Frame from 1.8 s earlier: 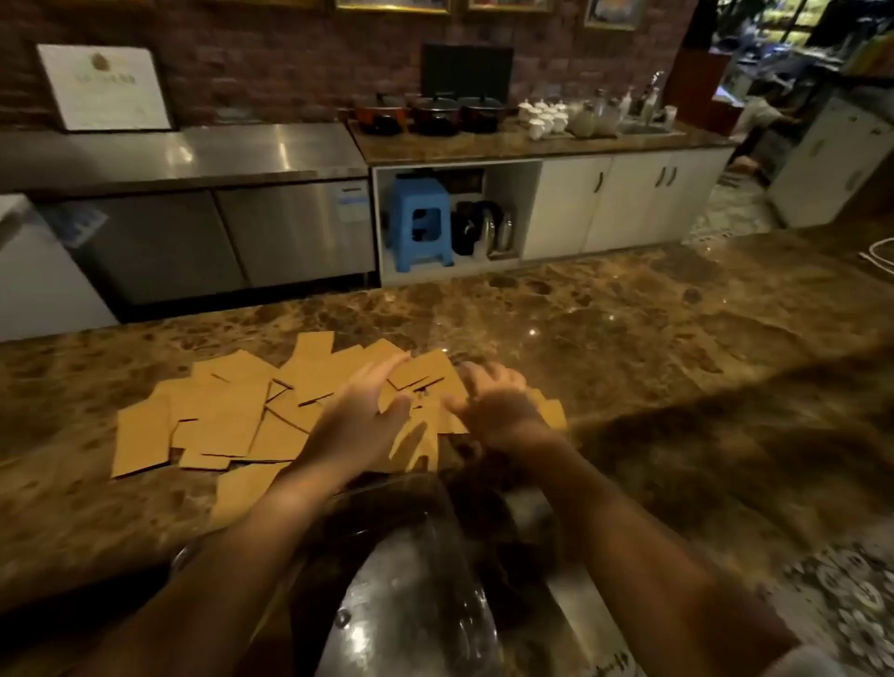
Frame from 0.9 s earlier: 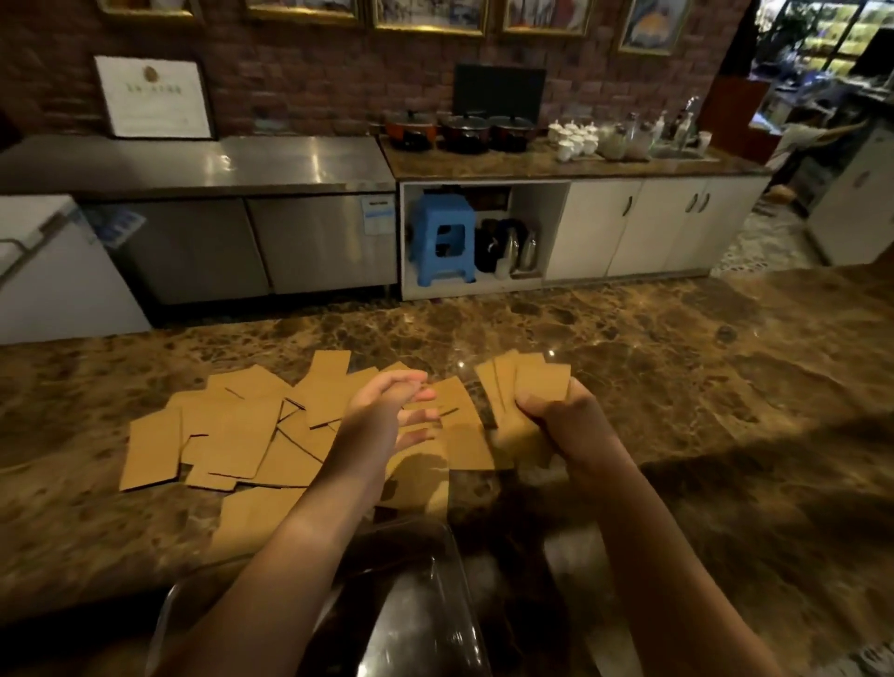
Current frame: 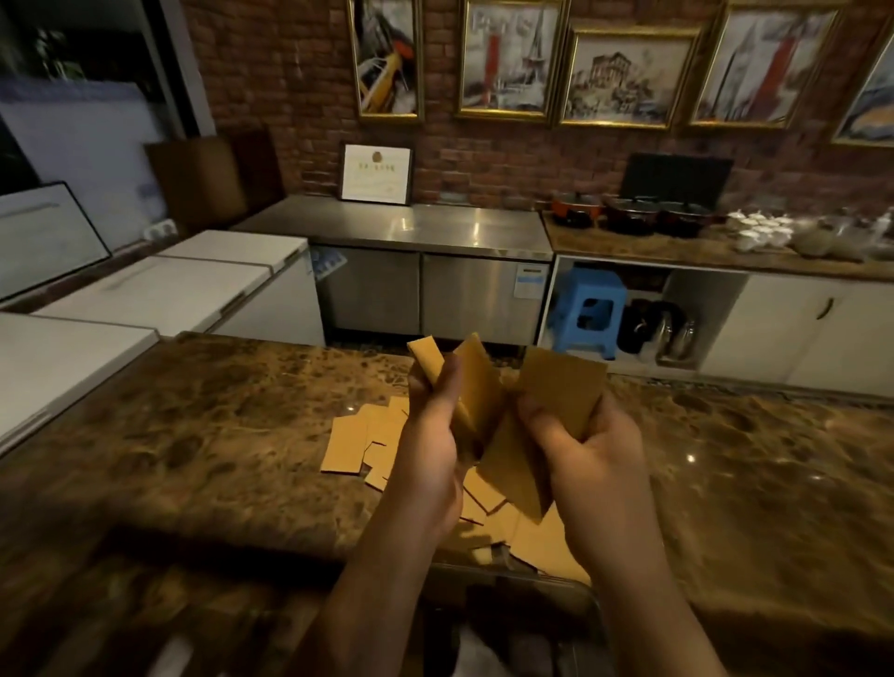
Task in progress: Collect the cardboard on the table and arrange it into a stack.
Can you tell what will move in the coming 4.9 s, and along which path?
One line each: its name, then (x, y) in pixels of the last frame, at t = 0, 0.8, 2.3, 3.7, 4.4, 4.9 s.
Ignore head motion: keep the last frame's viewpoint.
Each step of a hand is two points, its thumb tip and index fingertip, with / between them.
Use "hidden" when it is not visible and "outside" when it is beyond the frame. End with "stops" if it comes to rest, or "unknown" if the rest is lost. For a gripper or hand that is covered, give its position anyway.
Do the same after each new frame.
stack of brown cardboard pieces: (510, 412) (513, 418) (489, 434) (473, 399) (489, 410) (499, 424)
small bunch of cardboard pieces: hidden (610, 468) (608, 379) (568, 379) (557, 340) hidden
left hand: (460, 369)/(455, 359) (495, 385)/(541, 391) (489, 390)/(493, 382) (438, 342)/(459, 335) (481, 367)/(482, 350) (511, 414)/(522, 374)
right hand: (524, 394)/(531, 379) (521, 392)/(531, 384) (622, 370)/(629, 367) (579, 376)/(573, 364) (545, 384)/(542, 359) (559, 413)/(539, 353)

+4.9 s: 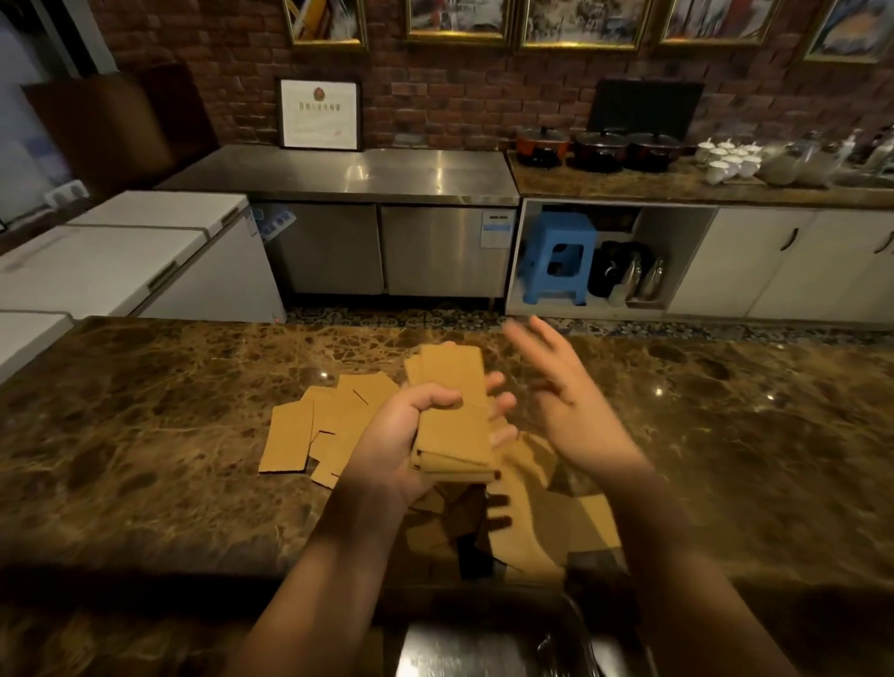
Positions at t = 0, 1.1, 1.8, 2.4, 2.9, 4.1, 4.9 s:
stack of brown cardboard pieces: (453, 412) (436, 439) (437, 416) (437, 400) (442, 406) (464, 459) (454, 416)
small bunch of cardboard pieces: (576, 521) (523, 500) (511, 389) (499, 386) (506, 396) (502, 395) (502, 381)
left hand: (467, 400)/(478, 349) (426, 388)/(429, 378) (432, 374)/(423, 344) (444, 357)/(431, 327) (443, 372)/(421, 329) (442, 355)/(484, 392) (419, 347)/(442, 339)
right hand: (524, 390)/(496, 323) (528, 488)/(532, 491) (524, 392)/(536, 371) (503, 381)/(494, 359) (509, 385)/(501, 363) (502, 394)/(482, 370) (525, 355)/(518, 337)

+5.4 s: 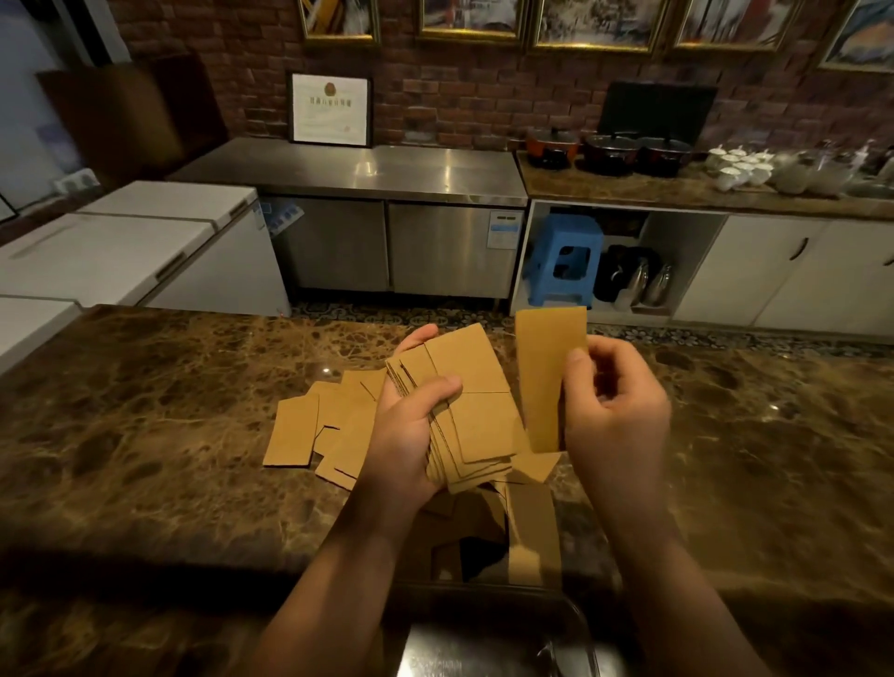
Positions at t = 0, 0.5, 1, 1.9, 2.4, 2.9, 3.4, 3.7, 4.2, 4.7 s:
stack of brown cardboard pieces: (458, 406) (456, 403) (454, 412) (455, 405) (460, 400) (456, 402) (462, 396) (469, 410) (460, 419) (407, 426)
small bunch of cardboard pieces: hidden hidden (529, 539) (529, 539) (529, 539) (529, 539) (529, 539) (529, 539) (529, 539) (517, 518)
left hand: (459, 384)/(442, 330) (445, 375)/(420, 328) (451, 388)/(440, 329) (436, 343)/(427, 316) (439, 369)/(438, 315) (433, 339)/(438, 308) (475, 359)/(468, 317) (498, 385)/(454, 323) (462, 370)/(446, 339) (402, 392)/(404, 377)
right hand: (573, 353)/(564, 352) (494, 396)/(513, 356) (547, 366)/(544, 355) (496, 396)/(486, 379) (503, 378)/(500, 366) (478, 381)/(512, 349) (429, 496)/(479, 329) (462, 507)/(481, 308) (441, 482)/(484, 307) (484, 518)/(525, 485)

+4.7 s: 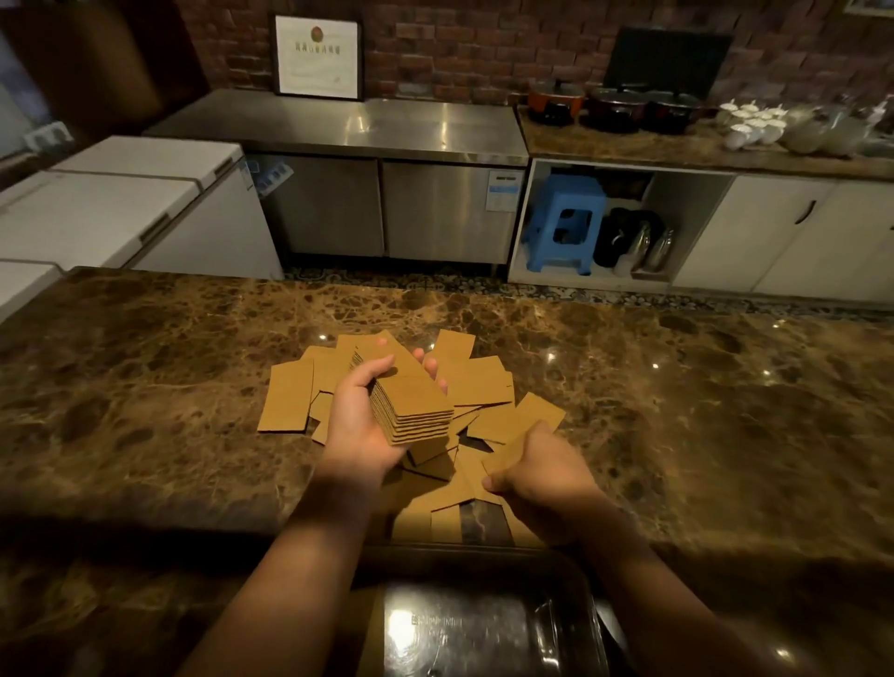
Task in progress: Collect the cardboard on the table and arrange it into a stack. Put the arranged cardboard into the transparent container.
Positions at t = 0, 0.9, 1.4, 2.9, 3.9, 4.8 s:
stack of brown cardboard pieces: (405, 391) (391, 389) (432, 363) (445, 366) (409, 455) (361, 619)
small bunch of cardboard pieces: (517, 482) (519, 489) (534, 399) hidden hidden hidden
left hand: (400, 356)/(402, 340) (389, 352)/(389, 335) (454, 337)/(426, 281) (400, 298)/(437, 293) (387, 348)/(426, 332) (382, 525)/(351, 399)
right hand: (483, 481)/(525, 450) (502, 489)/(511, 459) (514, 353)/(511, 337) (466, 431)/(478, 433) (443, 521)/(465, 498) (386, 570)/(375, 520)

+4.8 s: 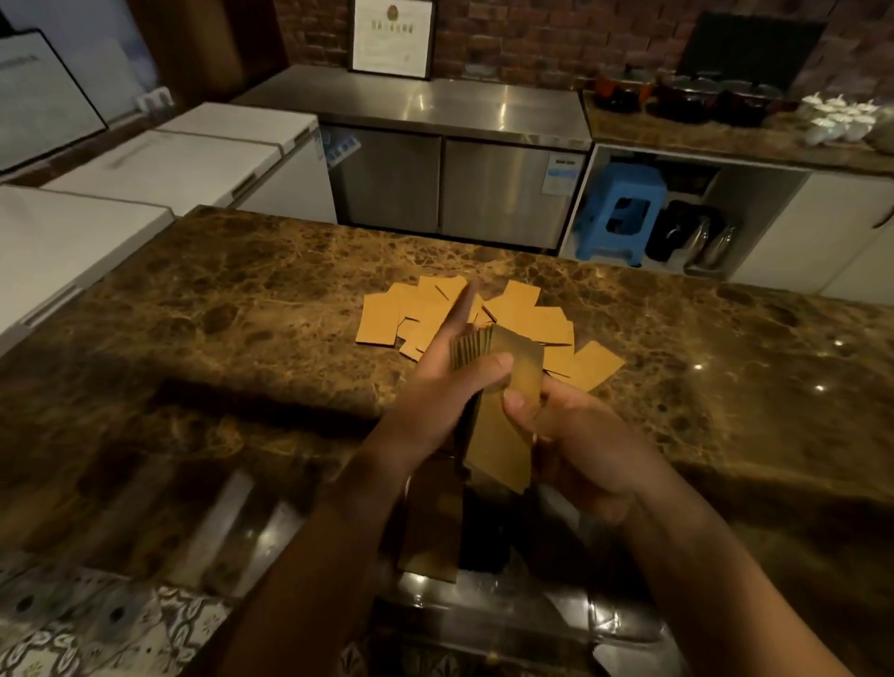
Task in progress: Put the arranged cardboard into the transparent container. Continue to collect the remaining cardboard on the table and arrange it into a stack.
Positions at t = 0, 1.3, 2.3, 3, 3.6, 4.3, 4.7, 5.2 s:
stack of brown cardboard pieces: (499, 402) (425, 493) stops
stack of brown cardboard pieces: hidden (524, 299) (542, 272) (526, 188) (517, 191) (519, 217) (500, 233) (515, 227)
left hand: (509, 354)/(480, 276) (463, 316)/(465, 309) (495, 272)/(484, 267) (508, 169)/(502, 137) (483, 122)/(516, 123) (514, 161)/(499, 160) (488, 170)/(510, 158) (511, 175)/(520, 172)
right hand: (502, 395)/(483, 377) (518, 326)/(509, 330) (546, 276)/(544, 282) (556, 172)/(553, 178) (584, 169)/(562, 162) (568, 195)/(560, 195) (601, 186)/(612, 159) (561, 220)/(548, 190)

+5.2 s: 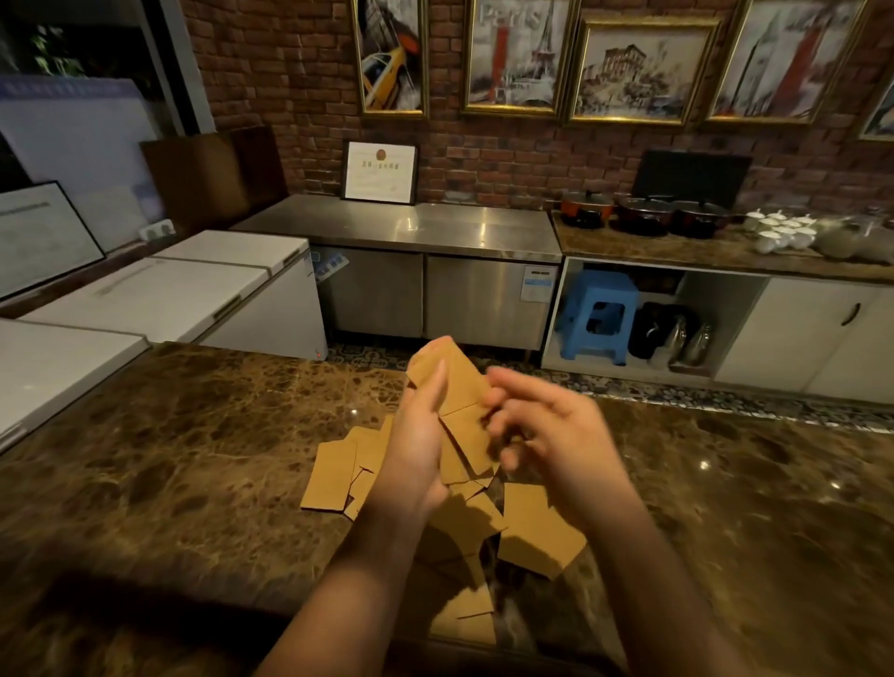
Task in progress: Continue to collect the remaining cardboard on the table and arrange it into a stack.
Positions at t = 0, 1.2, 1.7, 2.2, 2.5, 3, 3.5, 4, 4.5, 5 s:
stack of brown cardboard pieces: (455, 408) (433, 450) (441, 412) (467, 424) (444, 436) (399, 457) (379, 463) (394, 479) (430, 470) (424, 447)
small bunch of cardboard pieces: (539, 530) (585, 440) (525, 398) hidden hidden hidden hidden hidden hidden hidden
brown cardboard piece: hidden (486, 450) hidden hidden hidden (485, 451) (506, 416) (520, 482) (537, 429) (492, 451)
brown cardboard piece: hidden (503, 498) (503, 498) (503, 498) (503, 498) (503, 498) (503, 498) (494, 524) (473, 424) (431, 455)
left hand: (446, 357)/(461, 346) (435, 402)/(428, 387) (443, 388)/(432, 340) (418, 361)/(458, 366) (446, 408)/(434, 377) (398, 434)/(392, 412) (378, 435)/(374, 416) (392, 452)/(390, 436) (425, 404)/(417, 377) (398, 386)/(398, 366)
right hand: (502, 404)/(484, 375) (580, 416)/(587, 405) (528, 384)/(514, 372) (488, 439)/(480, 431) (470, 430)/(446, 417) (458, 453)/(514, 419) (518, 404)/(524, 415) (511, 505)/(521, 489) (542, 429)/(549, 409) (505, 496)/(487, 472)

